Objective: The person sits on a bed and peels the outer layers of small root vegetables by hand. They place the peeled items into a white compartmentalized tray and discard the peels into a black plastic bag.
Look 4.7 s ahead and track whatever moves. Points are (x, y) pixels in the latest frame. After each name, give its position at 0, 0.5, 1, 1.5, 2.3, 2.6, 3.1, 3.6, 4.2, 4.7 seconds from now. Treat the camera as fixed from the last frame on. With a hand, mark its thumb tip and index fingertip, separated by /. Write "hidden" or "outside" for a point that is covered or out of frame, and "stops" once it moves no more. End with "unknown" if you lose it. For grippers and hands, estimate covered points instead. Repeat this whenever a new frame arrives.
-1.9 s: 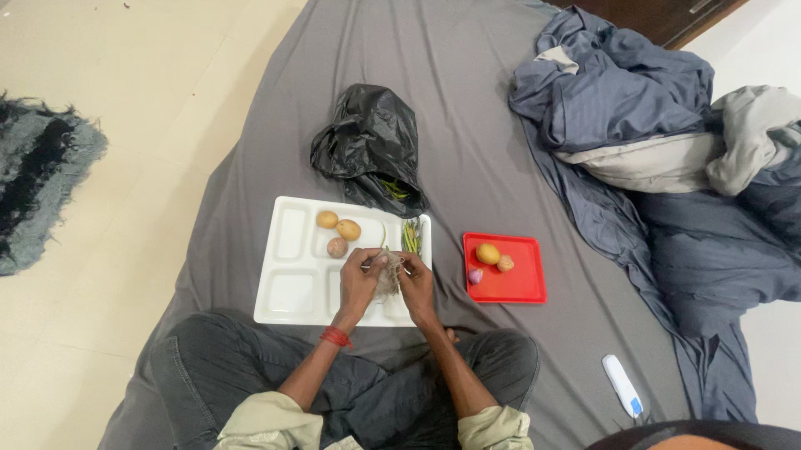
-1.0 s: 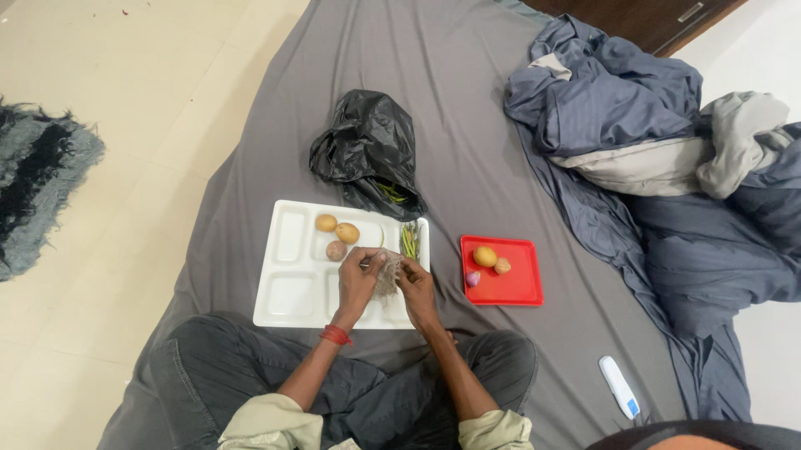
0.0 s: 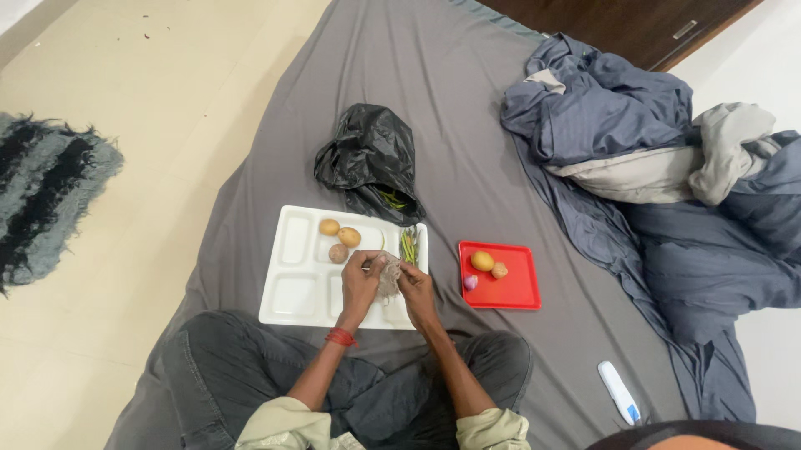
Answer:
left hand: (383, 258)/(381, 256) (385, 260)/(383, 256) (388, 261)/(386, 257) (394, 257)/(391, 254) stops
right hand: (397, 274)/(391, 262) (397, 273)/(392, 258) (400, 274)/(395, 259) (404, 272)/(400, 258) (405, 268)/(406, 250) (404, 269)/(401, 251) (405, 270)/(406, 250) stops

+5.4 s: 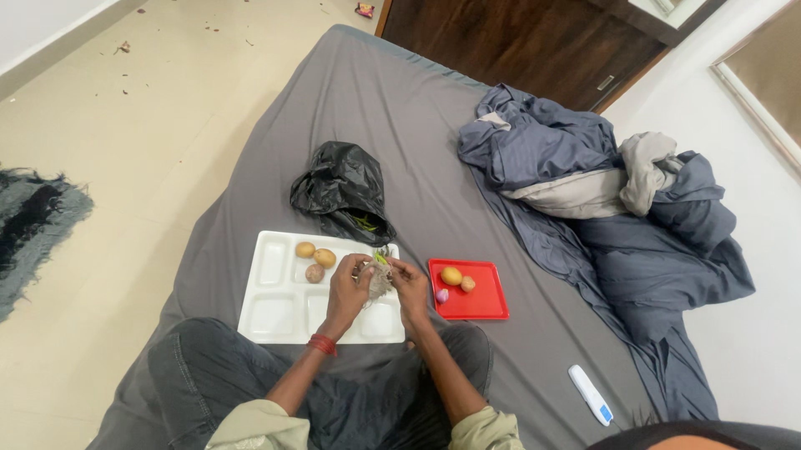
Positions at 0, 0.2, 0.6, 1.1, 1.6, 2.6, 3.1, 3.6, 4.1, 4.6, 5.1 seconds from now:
beige cloth rag: (379, 280) (385, 279) (386, 274) (387, 277) (387, 274) (382, 269) (345, 280) (342, 277) (338, 275) (338, 272) (336, 269)
left hand: (371, 269)/(369, 262) (377, 270)/(380, 263) (378, 274)/(382, 266) (381, 274)/(384, 264) (382, 269)/(385, 260) (373, 262)/(377, 254) (336, 264)/(339, 254) (328, 255)/(342, 253) (334, 260)/(338, 258) (331, 259)/(336, 257) (327, 257)/(333, 254)
right hand: (391, 270)/(388, 261) (392, 272)/(387, 262) (390, 276)/(388, 266) (387, 278)/(384, 270) (389, 278)/(387, 271) (395, 274)/(394, 269) (403, 256)/(401, 251) (394, 264)/(394, 258) (390, 269)/(389, 266) (385, 251)/(381, 242) (375, 225)/(363, 210)

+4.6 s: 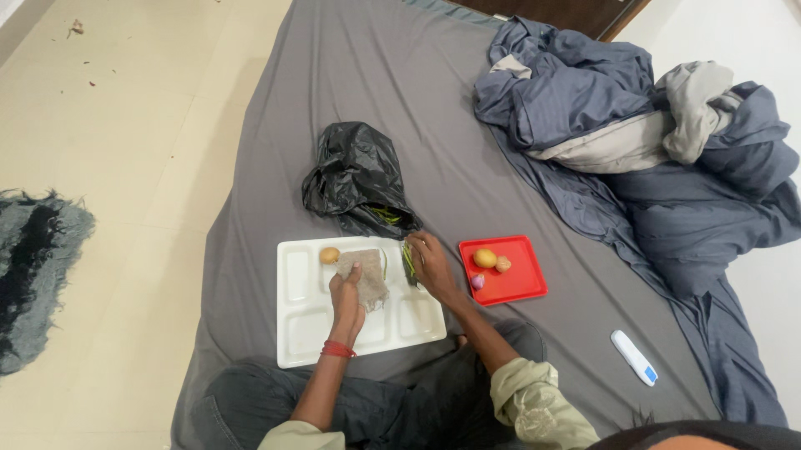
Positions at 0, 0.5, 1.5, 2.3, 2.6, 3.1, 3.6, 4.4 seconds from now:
beige cloth rag: (365, 276) (362, 273) (361, 269) (359, 269) (360, 268) (372, 272) (414, 268) (427, 264)
left hand: (356, 264)/(361, 259) (352, 263)/(357, 257) (349, 256)/(353, 253) (347, 256)/(352, 257) (349, 254)/(352, 254) (364, 261)/(369, 259) (424, 285)/(413, 257) (427, 283)/(430, 257)
right hand: (413, 250)/(408, 240) (397, 216)/(383, 202) (379, 210)/(370, 200) (373, 207)/(372, 202) (372, 202)/(368, 197) (401, 261)/(397, 248) (420, 263)/(411, 253) (429, 263)/(422, 256)

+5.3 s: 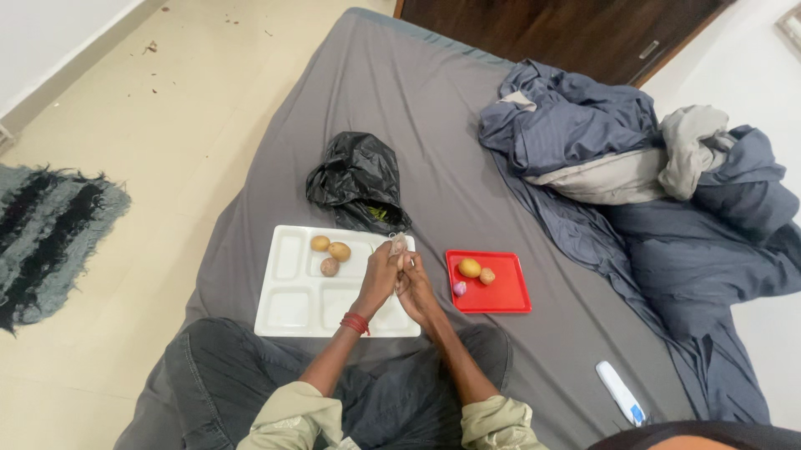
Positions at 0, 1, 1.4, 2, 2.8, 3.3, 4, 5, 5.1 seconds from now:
beige cloth rag: (398, 250) (405, 254) (404, 260) (399, 256) (406, 268) (402, 267) (392, 254) stops
left hand: (398, 249)/(399, 255) (402, 257)/(402, 243) (401, 263)/(400, 245) (396, 262)/(397, 257) (402, 271)/(402, 249) (400, 269)/(400, 248) (392, 254)/(389, 265) (398, 263)/(399, 245) (392, 260)/(394, 242)

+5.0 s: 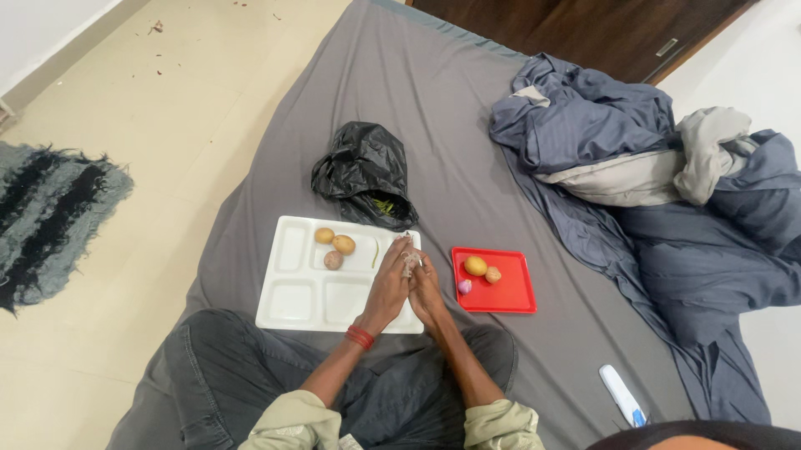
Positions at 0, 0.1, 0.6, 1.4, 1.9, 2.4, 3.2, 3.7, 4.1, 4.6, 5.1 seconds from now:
beige cloth rag: (411, 257) (406, 257) (403, 252) (393, 258) (402, 253) (404, 255) (405, 260) (407, 259) (411, 267) (411, 267) (400, 253)
left hand: (410, 263)/(411, 244) (403, 259)/(406, 241) (401, 257)/(402, 242) (395, 252)/(398, 254) (401, 259)/(406, 244) (402, 261)/(406, 245) (402, 263)/(404, 242) (408, 261)/(407, 239) (411, 271)/(411, 245) (412, 273)/(412, 246) (401, 255)/(402, 242)

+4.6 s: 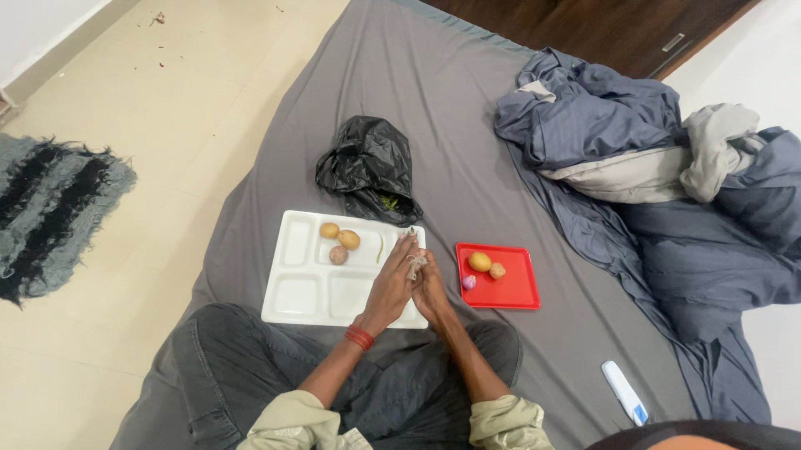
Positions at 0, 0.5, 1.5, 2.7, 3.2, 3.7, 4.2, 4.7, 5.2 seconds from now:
beige cloth rag: (416, 262) (405, 248) (419, 267) (407, 247) (408, 249) (408, 247) (414, 256) (403, 243) (404, 242)
left hand: (416, 268)/(417, 242) (406, 251)/(406, 237) (415, 270)/(418, 245) (405, 255)/(406, 253) (409, 250)/(410, 236) (408, 257)/(411, 234) (418, 261)/(417, 240) (404, 245)/(402, 230) (405, 248)/(405, 232)
right hand: (420, 257)/(416, 253) (419, 253)/(409, 250) (424, 260)/(413, 247) (416, 254)/(410, 261) (419, 260)/(408, 252) (416, 261)/(411, 251) (422, 259)/(410, 252) (414, 256)/(399, 250) (415, 260)/(403, 256)

